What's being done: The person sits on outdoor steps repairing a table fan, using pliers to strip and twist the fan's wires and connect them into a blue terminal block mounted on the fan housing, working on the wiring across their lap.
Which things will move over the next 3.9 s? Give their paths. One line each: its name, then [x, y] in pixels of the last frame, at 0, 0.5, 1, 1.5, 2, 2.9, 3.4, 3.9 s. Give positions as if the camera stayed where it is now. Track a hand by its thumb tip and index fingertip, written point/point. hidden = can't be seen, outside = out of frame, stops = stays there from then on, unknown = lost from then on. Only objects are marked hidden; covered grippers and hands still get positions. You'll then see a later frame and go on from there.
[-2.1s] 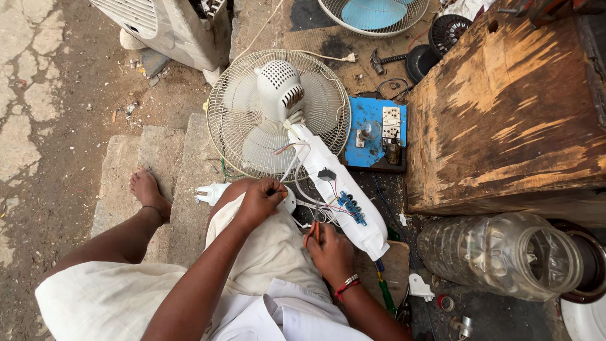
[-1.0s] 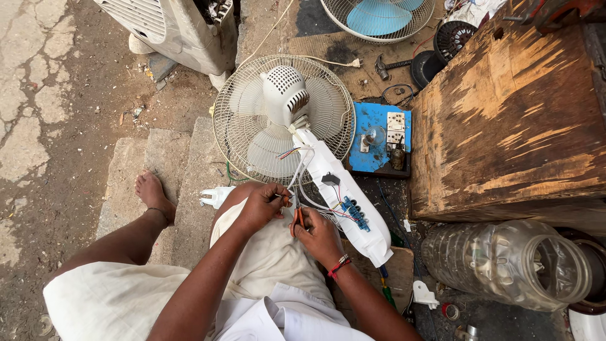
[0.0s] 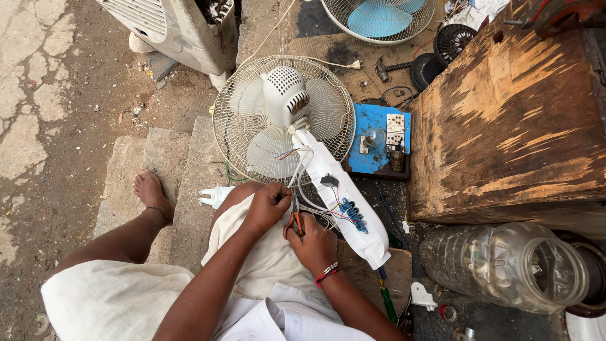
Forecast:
right hand: [289, 228]/[301, 219] [283, 231]/[297, 218] [282, 229]/[295, 218] [287, 238]/[299, 227] [283, 227]/[296, 215] [293, 227]/[293, 229] [283, 228]/[292, 217] [282, 230]/[294, 219]

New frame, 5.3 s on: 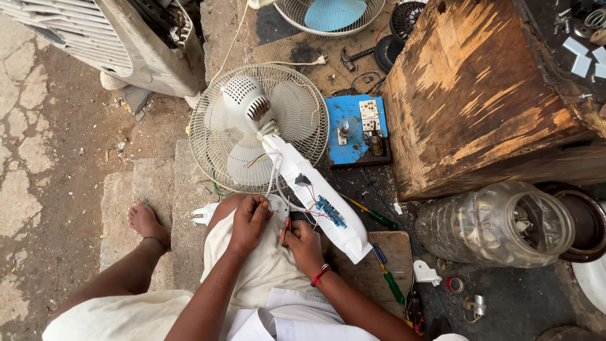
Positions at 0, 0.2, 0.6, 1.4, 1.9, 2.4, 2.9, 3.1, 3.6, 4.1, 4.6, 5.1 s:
orange-handled scissors: [287, 223] [284, 225] [276, 214] [277, 218] [280, 222] [285, 226] [280, 215] [281, 226] [285, 221] [281, 222] [288, 233] [277, 218]
right hand: [282, 228]/[285, 228] [278, 239]/[283, 227] [269, 232]/[283, 212] [270, 234]/[283, 217] [272, 237]/[283, 223] [279, 241]/[290, 227] [273, 231]/[284, 219] [278, 239]/[285, 230] [279, 237]/[289, 221] [276, 234]/[286, 222] [282, 244]/[286, 239] [271, 233]/[282, 217]

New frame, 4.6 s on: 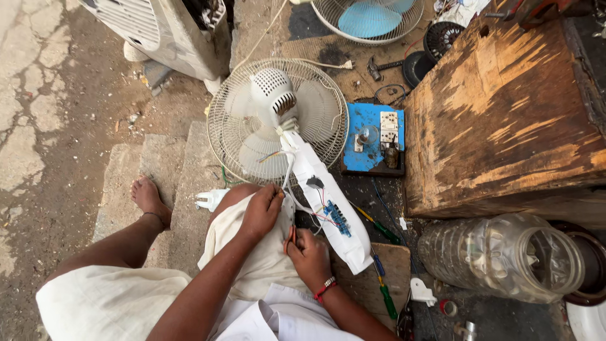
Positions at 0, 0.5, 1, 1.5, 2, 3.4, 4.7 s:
orange-handled scissors: [293, 232] [286, 215] [289, 221] [295, 229] [287, 213] [292, 215] [295, 224]
left hand: [280, 195]/[279, 197] [281, 197]/[281, 197] [282, 199]/[280, 198] [280, 195]/[279, 197] [281, 197]/[281, 194] [287, 202]/[286, 198] [290, 206]/[286, 205]
right hand: [286, 242]/[290, 238] [277, 230]/[290, 215] [279, 232]/[292, 222] [288, 240]/[295, 231] [280, 228]/[293, 210] [287, 226]/[295, 218] [291, 229]/[291, 228]

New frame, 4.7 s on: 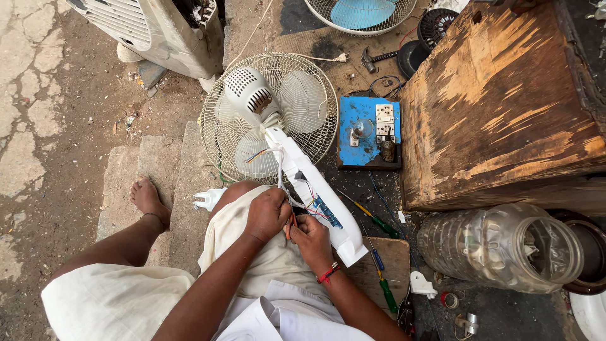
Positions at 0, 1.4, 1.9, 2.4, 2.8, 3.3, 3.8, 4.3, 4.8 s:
orange-handled scissors: [292, 221] [306, 223] [309, 223] [310, 228] [311, 223] [310, 225] [305, 225] [306, 224] [300, 221]
white table fan: [272, 129] [273, 125] [279, 124] stops
white-sleeved fan wires: [281, 182] [289, 183] [289, 183] [289, 183] [289, 183] [292, 182] [293, 189] [291, 186] [288, 186]
left hand: [286, 203]/[282, 202] [274, 104]/[227, 71] [282, 101]/[243, 65] [286, 104]/[251, 65] [290, 103]/[251, 62] [294, 203]/[295, 192] [296, 211]/[297, 202] [294, 203]/[294, 200] [292, 202]/[291, 198]
right hand: [287, 225]/[288, 225] [304, 228]/[300, 229] [302, 221]/[300, 221] [307, 231]/[304, 232] [309, 228]/[307, 227] [308, 233]/[306, 228] [303, 234]/[304, 225] [302, 237]/[306, 227] [295, 235]/[303, 222]

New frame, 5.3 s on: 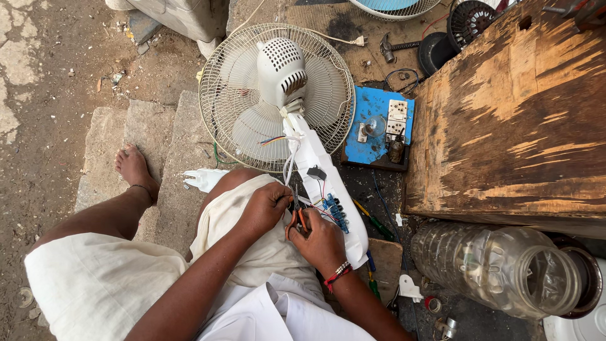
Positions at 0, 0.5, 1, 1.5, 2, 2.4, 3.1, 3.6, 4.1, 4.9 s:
left hand: [291, 200]/[291, 196] [290, 196]/[288, 195] [287, 194]/[285, 192] [285, 190]/[286, 186] [284, 190]/[285, 187] [286, 191]/[285, 186] [285, 185]/[284, 186] [286, 190]/[286, 185] [279, 182]/[279, 182] [283, 188]/[283, 186]
right hand: [289, 230]/[303, 217] [284, 226]/[297, 218] [285, 226]/[291, 222] [282, 231]/[289, 225] [282, 223]/[292, 213] [284, 223]/[293, 217] [284, 225]/[297, 212] [285, 222]/[298, 212] [286, 234]/[296, 226] [281, 222]/[294, 210]

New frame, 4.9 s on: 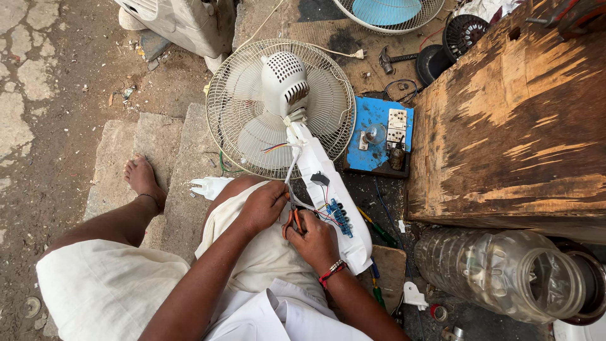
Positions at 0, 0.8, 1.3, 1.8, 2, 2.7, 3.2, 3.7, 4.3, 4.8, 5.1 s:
orange-handled scissors: [294, 215] [297, 222] [305, 198] [293, 212] [291, 213] [294, 213] [298, 226] [294, 215] [304, 237] [295, 214] [296, 217]
right hand: [285, 229]/[297, 218] [290, 232]/[296, 222] [298, 207]/[302, 197] [287, 224]/[294, 209] [285, 227]/[295, 209] [288, 226]/[297, 213] [292, 239]/[300, 228] [288, 228]/[299, 215] [295, 248]/[302, 239] [288, 228]/[300, 214] [290, 228]/[300, 216]

